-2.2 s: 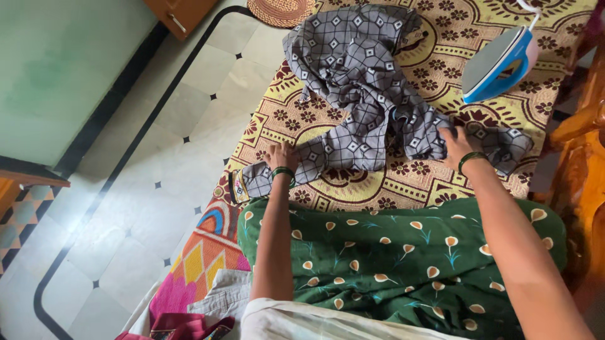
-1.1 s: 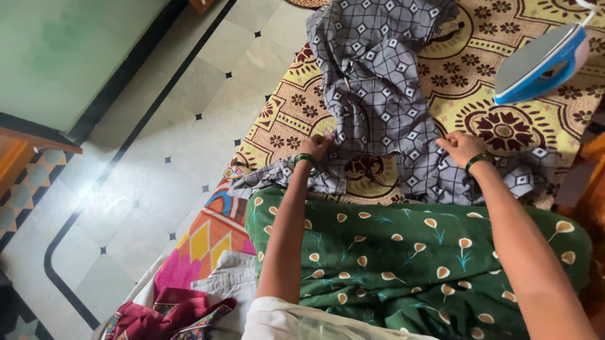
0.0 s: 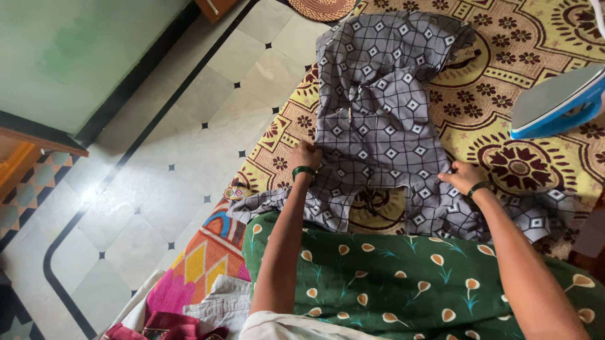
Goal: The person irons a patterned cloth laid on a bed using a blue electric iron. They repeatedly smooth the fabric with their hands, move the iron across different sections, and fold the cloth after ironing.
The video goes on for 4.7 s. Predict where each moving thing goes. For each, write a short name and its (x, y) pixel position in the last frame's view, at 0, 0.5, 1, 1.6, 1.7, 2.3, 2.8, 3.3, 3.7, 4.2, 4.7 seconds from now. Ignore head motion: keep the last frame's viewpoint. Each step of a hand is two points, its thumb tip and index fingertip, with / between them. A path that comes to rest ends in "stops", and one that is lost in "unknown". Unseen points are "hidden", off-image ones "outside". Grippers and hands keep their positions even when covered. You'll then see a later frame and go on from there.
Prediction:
grey diamond-patterned garment: (376, 118) (379, 108) (382, 108) (375, 106) (375, 103) (381, 107) (376, 111) (373, 96) (375, 94) (375, 94) (378, 87)
left hand: (317, 146)/(310, 147) (318, 124)/(313, 126) (328, 118)/(328, 105) (301, 119)/(297, 108) (303, 117)/(297, 113) (319, 170)/(306, 167) (331, 151)/(325, 131) (330, 139)/(321, 116) (326, 134)/(314, 109) (314, 105)/(296, 102) (322, 87)/(299, 60)
right hand: (438, 175)/(454, 165) (431, 169)/(457, 178) (429, 170)/(455, 177) (429, 172)/(454, 180) (429, 172)/(454, 180) (439, 167)/(450, 166) (439, 111)/(439, 118) (419, 74)/(430, 84) (447, 77)/(458, 88) (419, 80)/(429, 90) (432, 82)/(461, 75)

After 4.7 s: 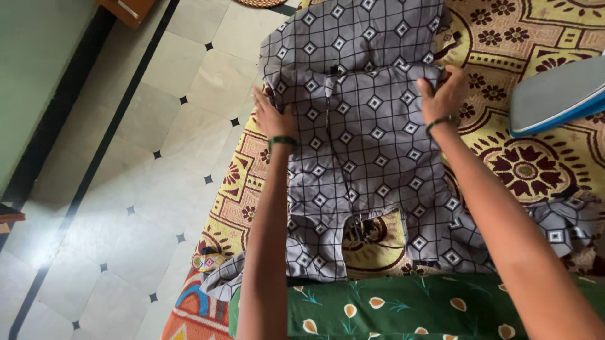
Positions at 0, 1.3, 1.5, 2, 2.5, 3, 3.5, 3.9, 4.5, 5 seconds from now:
grey diamond-patterned garment: (359, 123) (366, 164) (374, 173) (375, 204) (375, 204) (380, 189) (370, 176) (375, 156) (368, 146) (367, 145)
left hand: (289, 108)/(254, 84) (341, 204)/(323, 176) (344, 224)/(332, 196) (356, 263)/(348, 255) (361, 275)/(351, 269) (334, 239)/(325, 238) (335, 239)/(333, 233) (348, 237)/(319, 203) stops
right hand: (415, 80)/(448, 66) (399, 179)/(408, 151) (414, 190)/(422, 166) (409, 231)/(414, 228) (407, 277)/(414, 274) (393, 236)/(399, 235) (390, 231)/(390, 227) (422, 207)/(432, 182) (354, 187)/(357, 182) (375, 207)/(378, 193)

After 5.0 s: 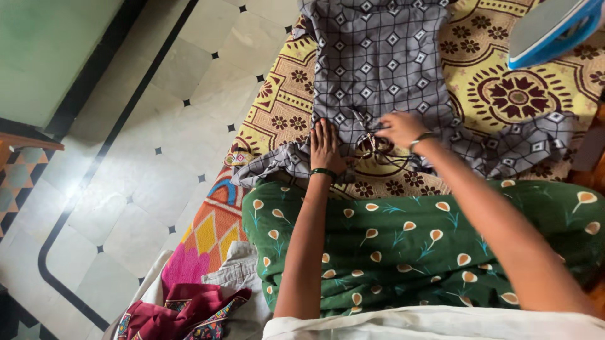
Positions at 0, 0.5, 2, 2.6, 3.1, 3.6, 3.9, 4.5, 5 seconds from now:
grey diamond-patterned garment: (380, 61) (380, 63) (371, 66) (377, 57) (372, 65) (368, 79) (363, 82) (361, 77) (359, 83)
blue and white electric iron: (555, 33) (555, 33) (518, 44) (348, 110) (344, 115) (339, 131) (345, 135) stops
left hand: (354, 159)/(329, 123) (354, 158)/(329, 122) (344, 168)/(322, 133) (311, 142)/(302, 147) (305, 144)/(303, 150) (309, 144)/(299, 143) (327, 172)/(329, 163) (325, 186)/(323, 187) (329, 181)/(334, 177)
right hand: (380, 133)/(384, 123) (406, 153)/(401, 155) (535, 50)/(556, 38) (337, 94)/(350, 84) (332, 100)/(347, 92) (328, 119)/(340, 108) (330, 120)/(342, 112) stops

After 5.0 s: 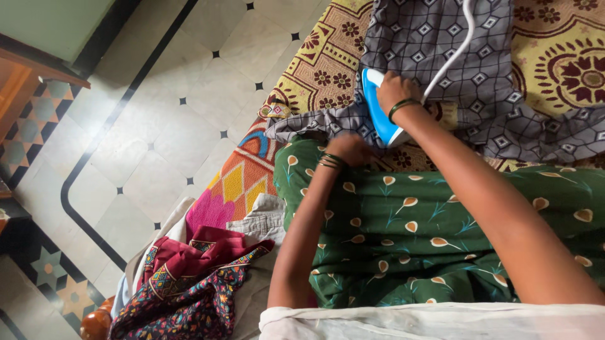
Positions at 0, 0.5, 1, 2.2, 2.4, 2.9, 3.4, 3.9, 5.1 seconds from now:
grey diamond-patterned garment: (441, 38) (440, 34) (427, 15) outside stops
blue and white electric iron: (388, 107) (389, 114) (389, 105) (406, 90) (419, 83) (423, 57) (411, 51) (397, 47) (389, 51)
left hand: (368, 153)/(374, 148) (348, 129)/(348, 126) (353, 103)/(345, 101) (370, 77)/(373, 57) (378, 73)/(375, 45) (375, 66)/(363, 38) (367, 62)/(368, 42) (363, 76)/(349, 37) (353, 88)/(350, 66)
right hand: (377, 86)/(393, 80) (383, 94)/(395, 92) (381, 85)/(396, 83) (401, 66)/(418, 62) (418, 69)/(435, 62) (422, 37)/(435, 33) (411, 28)/(421, 24) (395, 26)/(405, 21) (391, 31)/(400, 28)

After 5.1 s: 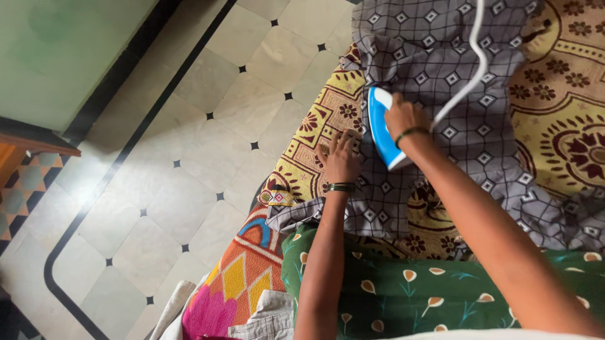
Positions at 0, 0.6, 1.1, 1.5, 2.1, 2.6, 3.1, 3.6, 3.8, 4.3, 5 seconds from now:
grey diamond-patterned garment: (439, 90) (432, 93) (436, 92) (436, 93) (424, 90) stops
blue and white electric iron: (390, 127) (429, 144) (387, 137) (411, 145) (420, 129) (437, 120) (448, 120) (453, 116) (453, 115) (421, 108) (405, 141)
left hand: (357, 158)/(352, 138) (360, 146)/(355, 150) (359, 147)/(351, 151) (356, 147)/(349, 148) (384, 130)/(375, 106) (385, 130)/(375, 104) (384, 129)/(375, 104) (384, 131)/(374, 106) (384, 132)/(373, 106) (383, 132)/(370, 105) (372, 158)/(360, 129)
right hand: (391, 110)/(399, 107) (428, 126)/(441, 118) (391, 124)/(397, 119) (415, 124)/(420, 121) (428, 107)/(430, 109) (446, 99)/(449, 101) (459, 100)/(464, 102) (464, 94)/(469, 97) (461, 92)/(466, 92) (431, 87)/(433, 87) (400, 121)/(413, 115)

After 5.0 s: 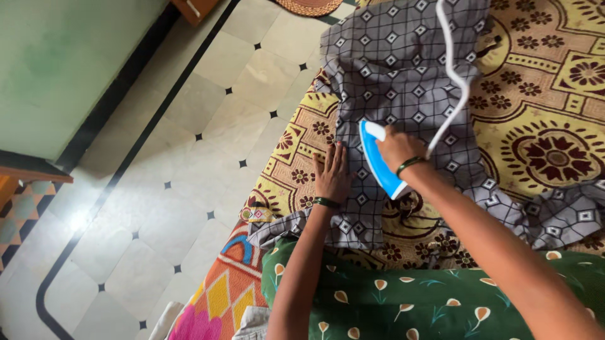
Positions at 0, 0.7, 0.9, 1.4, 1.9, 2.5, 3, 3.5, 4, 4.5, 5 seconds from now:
grey diamond-patterned garment: (405, 106) (405, 106) (405, 106) (405, 106) (405, 106) (405, 106) (405, 106) (405, 106) (401, 121) (404, 126) (403, 117)
blue and white electric iron: (386, 157) (381, 147) (381, 119) (402, 125) (410, 158) (415, 167) (416, 164) (512, 148) (510, 143) (496, 144) (502, 133)
left hand: (357, 174)/(343, 146) (357, 176)/(342, 149) (357, 176)/(342, 148) (357, 175)/(344, 148) (367, 184)/(353, 155) (383, 217)/(363, 173) (383, 218)/(361, 175) (414, 214)/(413, 200) (475, 235)/(477, 228) (456, 239)/(476, 231) (450, 211)/(452, 210)
right hand: (380, 138)/(393, 132) (374, 127)/(386, 124) (375, 101)/(387, 98) (399, 105)/(412, 101) (404, 139)/(419, 133) (420, 145)/(423, 144) (416, 144)/(424, 141) (507, 131)/(526, 115) (511, 161)/(493, 146) (504, 156)/(483, 155) (507, 142)/(487, 141)

